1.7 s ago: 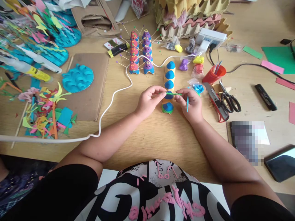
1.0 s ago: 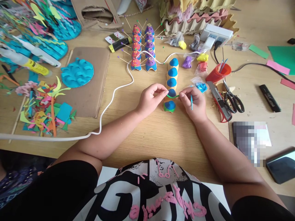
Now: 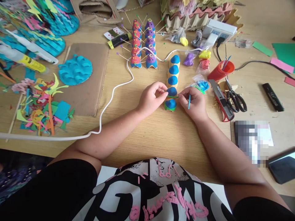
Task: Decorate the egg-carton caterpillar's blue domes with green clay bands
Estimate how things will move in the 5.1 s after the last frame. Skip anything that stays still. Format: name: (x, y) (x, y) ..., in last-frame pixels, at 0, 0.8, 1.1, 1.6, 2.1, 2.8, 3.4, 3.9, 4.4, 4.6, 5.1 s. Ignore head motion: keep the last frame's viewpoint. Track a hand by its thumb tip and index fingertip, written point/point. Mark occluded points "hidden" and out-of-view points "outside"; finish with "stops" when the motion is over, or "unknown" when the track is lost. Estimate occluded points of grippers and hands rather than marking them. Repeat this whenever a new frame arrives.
left hand: (166, 93)/(166, 91) (164, 94)/(164, 90) (164, 94)/(164, 90) (164, 93)/(164, 90) (163, 93)/(164, 89) (162, 94)/(164, 89) (161, 94)/(164, 89) stops
right hand: (175, 94)/(181, 97) (175, 94)/(180, 97) (174, 93)/(180, 97) (175, 93)/(180, 95) (177, 93)/(179, 94) (177, 91)/(179, 93) (178, 90)/(179, 92) (177, 90)/(179, 92) (184, 91)/(181, 93) (185, 93)/(180, 94) (184, 96)/(182, 96)

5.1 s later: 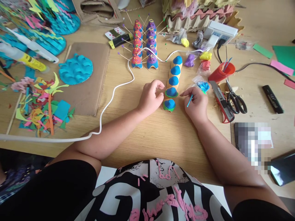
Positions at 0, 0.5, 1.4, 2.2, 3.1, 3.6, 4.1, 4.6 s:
egg-carton strip with blue domes: (173, 82) (174, 78) (181, 74) (177, 74) (180, 76) (181, 78) stops
green clay band: (171, 97) (172, 92) (175, 93) (173, 91) (171, 92) stops
left hand: (160, 95)/(163, 89) (163, 93)/(163, 87) (171, 91)/(174, 87) (168, 91)/(172, 87) (169, 90)/(169, 87) (170, 92)/(170, 89) stops
right hand: (185, 97)/(182, 97) (176, 95)/(181, 95) (175, 98)/(186, 96) (184, 97)/(185, 98) (177, 98)/(180, 98) stops

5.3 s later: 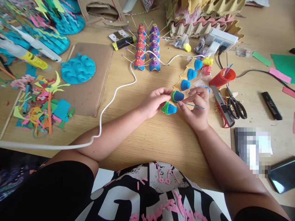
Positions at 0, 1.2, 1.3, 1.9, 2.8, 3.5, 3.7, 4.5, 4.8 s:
left hand: (173, 97)/(172, 93) (172, 98)/(173, 96) (172, 98)/(173, 96) (173, 99)/(174, 96) (174, 100)/(174, 96) (175, 101)/(175, 98) (175, 102)/(175, 99) (178, 101)/(176, 98) (178, 101)/(177, 98)
right hand: (178, 102)/(181, 102) (177, 104)/(180, 104) (177, 104)/(179, 103) (178, 102)/(180, 101) (179, 101)/(181, 101) (177, 103)/(180, 104) (178, 102)/(181, 104) (183, 101)/(185, 103) (185, 100)/(187, 102)

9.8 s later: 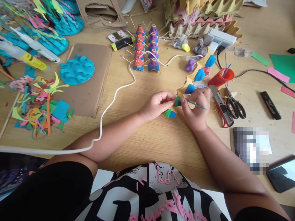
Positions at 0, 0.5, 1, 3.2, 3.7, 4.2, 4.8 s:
egg-carton strip with blue domes: (188, 87) (184, 81) (180, 76) stops
green clay band: (177, 102) (174, 96) (171, 91) stops
thin blue sculpting tool: (194, 103) (197, 103) (178, 125) (170, 136) (170, 136) (170, 136) (165, 139)
left hand: (179, 103)/(176, 101) (176, 97)/(173, 95) (173, 93)/(170, 91) stops
right hand: (182, 98)/(183, 99) (189, 98)/(189, 100) (172, 119)/(171, 122) unknown

